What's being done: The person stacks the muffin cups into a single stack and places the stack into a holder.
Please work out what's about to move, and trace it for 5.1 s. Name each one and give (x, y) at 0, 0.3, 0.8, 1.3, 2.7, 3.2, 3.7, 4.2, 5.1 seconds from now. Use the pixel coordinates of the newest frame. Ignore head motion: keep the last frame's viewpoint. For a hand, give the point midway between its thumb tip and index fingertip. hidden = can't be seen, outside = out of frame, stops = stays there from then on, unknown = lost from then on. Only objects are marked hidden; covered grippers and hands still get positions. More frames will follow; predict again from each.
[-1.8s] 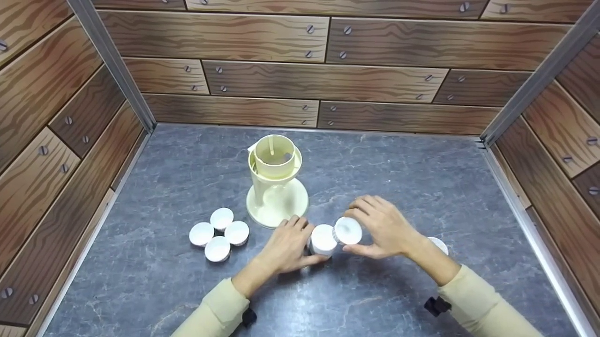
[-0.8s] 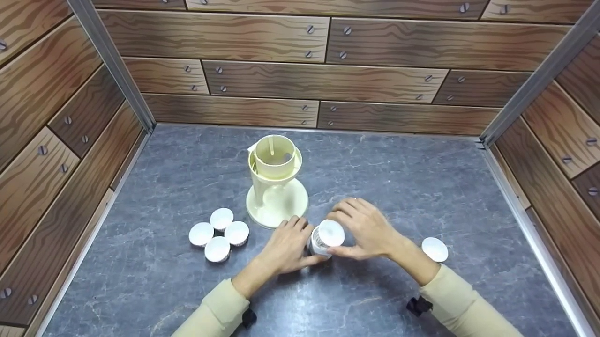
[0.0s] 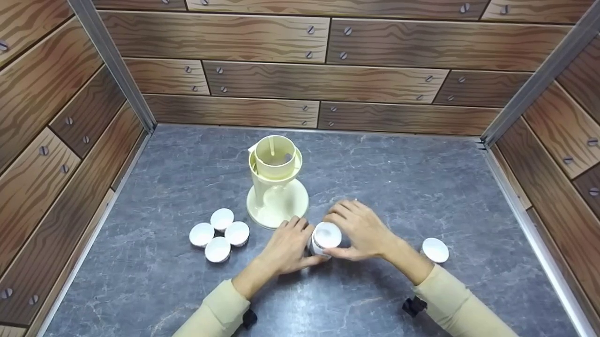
right hand: (331, 238) (330, 239) (330, 241) (329, 241) (333, 240) (340, 238) (353, 236) (371, 236) (397, 241)

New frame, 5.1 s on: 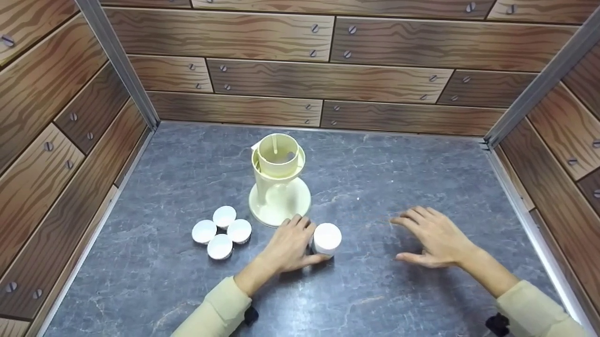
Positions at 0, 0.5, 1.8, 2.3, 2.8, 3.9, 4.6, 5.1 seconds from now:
white paper muffin cup: (436, 249) (436, 249) (436, 251) (435, 249) (435, 248) (416, 239) (404, 234) (394, 231)
right hand: (399, 240) (412, 242) (432, 250) (436, 252) (436, 250) (418, 242) (405, 235) (395, 233)

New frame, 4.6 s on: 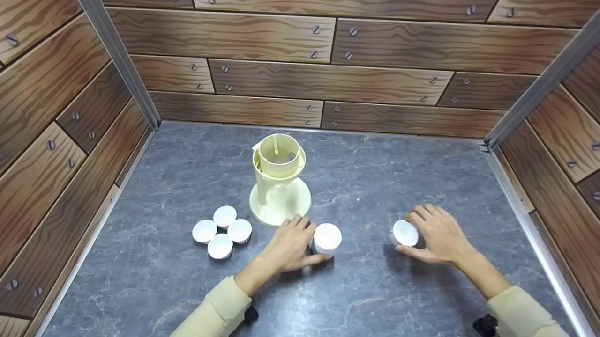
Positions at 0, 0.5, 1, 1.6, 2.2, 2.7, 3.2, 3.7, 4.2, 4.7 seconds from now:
white paper muffin cup: (404, 234) (394, 231) (380, 230) (368, 228) (355, 226) (343, 225) (337, 229) (333, 232) (330, 234) (329, 235)
right hand: (405, 236) (395, 234) (382, 234) (370, 231) (359, 230) (347, 229) (341, 232) (336, 236) stops

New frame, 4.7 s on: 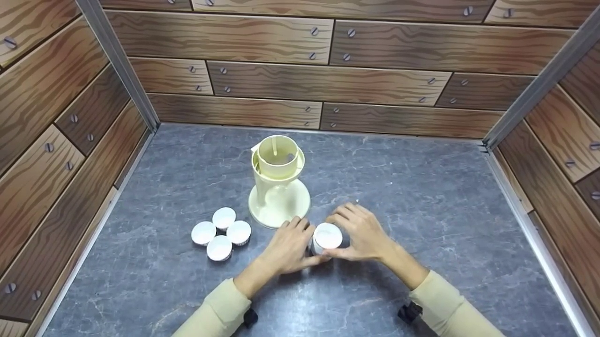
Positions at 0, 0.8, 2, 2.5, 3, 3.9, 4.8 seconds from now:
left hand: (329, 246) (329, 246) (330, 246) (325, 246) (312, 243) (279, 240) (258, 238)

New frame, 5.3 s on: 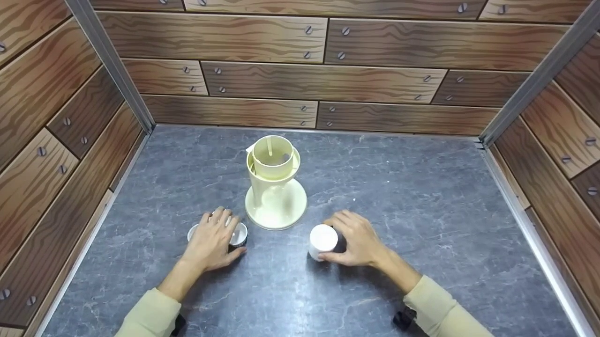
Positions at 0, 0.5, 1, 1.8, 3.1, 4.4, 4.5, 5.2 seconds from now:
white paper muffin cup: (237, 234) (237, 234) (236, 234) (244, 236) (267, 239) (291, 238) (295, 237) (309, 234)
left hand: (253, 236) (253, 236) (251, 236) (258, 240) (283, 241) (305, 240) (308, 239) (323, 236)

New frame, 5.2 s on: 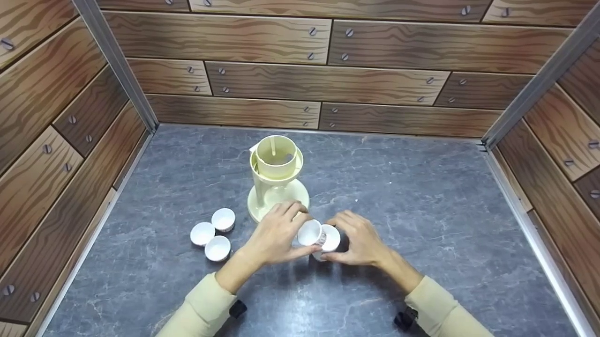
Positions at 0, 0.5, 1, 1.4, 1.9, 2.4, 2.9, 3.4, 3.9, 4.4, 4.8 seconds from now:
white paper muffin cup: (311, 233) (320, 233) (322, 235) (325, 236) stops
left hand: (325, 236) (333, 236) (336, 237) (338, 237) (339, 237) (339, 237) (337, 238) stops

